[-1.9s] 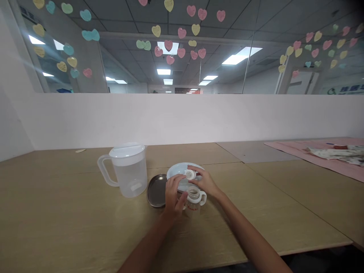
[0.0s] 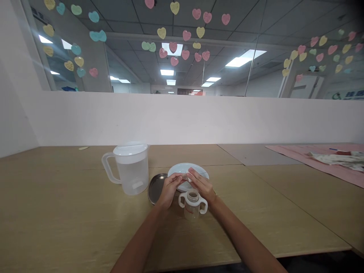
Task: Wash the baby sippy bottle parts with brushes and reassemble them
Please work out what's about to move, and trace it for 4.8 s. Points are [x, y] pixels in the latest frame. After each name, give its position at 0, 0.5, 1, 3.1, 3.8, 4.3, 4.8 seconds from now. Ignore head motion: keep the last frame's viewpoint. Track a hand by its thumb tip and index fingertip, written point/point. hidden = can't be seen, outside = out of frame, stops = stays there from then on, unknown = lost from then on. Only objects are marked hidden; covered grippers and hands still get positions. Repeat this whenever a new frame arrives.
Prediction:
translucent lidded pitcher: [133, 168] [133, 168] [133, 168] [136, 166] [153, 164] stops
left hand: [183, 176]/[186, 177] [186, 181]/[185, 173] [176, 173]/[180, 173] [120, 151]/[120, 156] [150, 146]/[148, 149] stops
right hand: [192, 183]/[187, 175] [190, 183]/[188, 173] [190, 183]/[192, 171] [195, 175]/[197, 182] [210, 169]/[209, 167] unknown

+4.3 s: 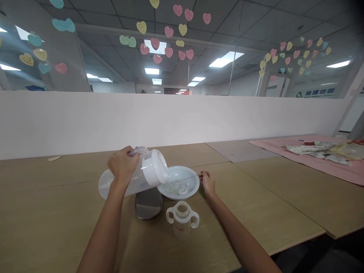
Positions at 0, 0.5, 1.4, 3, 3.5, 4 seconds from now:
translucent lidded pitcher: [138, 174] [137, 175] hidden hidden hidden [116, 181]

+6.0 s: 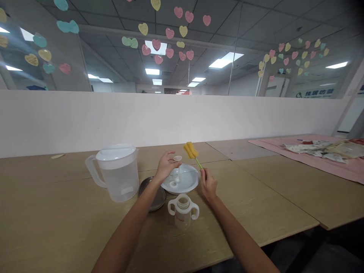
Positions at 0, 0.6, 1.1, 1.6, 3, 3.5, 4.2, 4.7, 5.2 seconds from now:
weighted straw with disc: [177, 167] [172, 165] [166, 160] [166, 156] [146, 193] stops
clear dome cap: hidden hidden hidden hidden hidden hidden [185, 160] [180, 151] [149, 179]
yellow sponge brush with green handle: [196, 159] [193, 163] [196, 160] [185, 167] [188, 167] [189, 166] [192, 167] [191, 165] [193, 163]
left hand: [182, 163]/[176, 154] [178, 153]/[178, 156] [171, 151]/[171, 158] [171, 151]/[172, 149] [153, 181]/[153, 180] [180, 175]/[178, 169] [182, 155]/[181, 155] [177, 151]/[176, 144] [150, 179]/[155, 173]
right hand: [203, 171]/[200, 171] [199, 174]/[199, 181] [202, 174]/[199, 172] [195, 177]/[192, 175] [199, 176]/[197, 178] [199, 176]/[198, 178] [199, 175]/[198, 176] [198, 175]/[196, 175] [200, 173]/[199, 174]

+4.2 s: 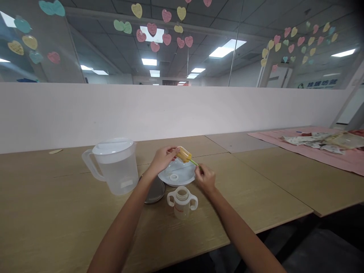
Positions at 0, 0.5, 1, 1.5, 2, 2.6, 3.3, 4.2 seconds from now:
clear dome cap: [183, 153] [178, 144] [147, 172] [152, 176] stops
left hand: [180, 149]/[179, 148] [174, 144]/[173, 137] [149, 172]/[154, 167] [153, 174]/[155, 173] [159, 167]/[159, 167] [170, 178]/[171, 174] [166, 152]/[166, 147] [168, 173]/[170, 172]

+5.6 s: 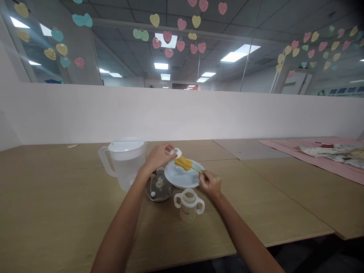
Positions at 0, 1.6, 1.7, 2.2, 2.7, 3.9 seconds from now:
two-handled sippy bottle: [189, 205] [189, 205] [189, 205] [189, 205] [189, 205] [182, 166]
white screw collar ring: [176, 153] [160, 183] stops
yellow sponge brush with green handle: [191, 167] [194, 162] [194, 162] [194, 163] [194, 163] [203, 155]
left hand: [176, 156]/[174, 150] [159, 180]/[159, 179] [159, 181]/[158, 180] [159, 180]/[159, 179] [164, 173]/[161, 173] [187, 170]/[188, 156]
right hand: [200, 174]/[200, 175] [203, 172]/[202, 173] [203, 172]/[202, 173] [203, 172]/[202, 173] [203, 172]/[202, 173] [208, 167]/[207, 169]

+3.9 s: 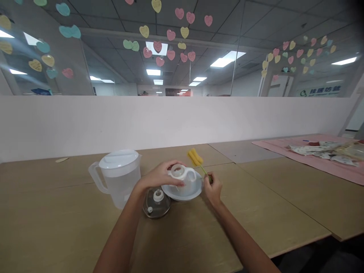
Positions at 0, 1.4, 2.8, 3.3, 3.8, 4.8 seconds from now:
two-handled sippy bottle: [180, 178] [166, 161] [195, 209] [190, 211] stops
weighted straw with disc: [148, 202] [148, 202] [148, 202] [148, 202] [150, 200] [179, 158]
yellow sponge brush with green handle: [200, 165] [188, 159] [206, 180] stops
thin wire straw brush: [184, 183] [184, 183] [184, 183] [187, 170] [190, 156] [195, 136]
left hand: [185, 185]/[186, 168] [171, 163]/[176, 154] [197, 216]/[194, 203] unknown
right hand: [207, 176]/[205, 178] [201, 159]/[205, 166] [194, 172]/[193, 173] [192, 184]/[188, 186] [191, 158]/[188, 162] [191, 138]/[188, 145]

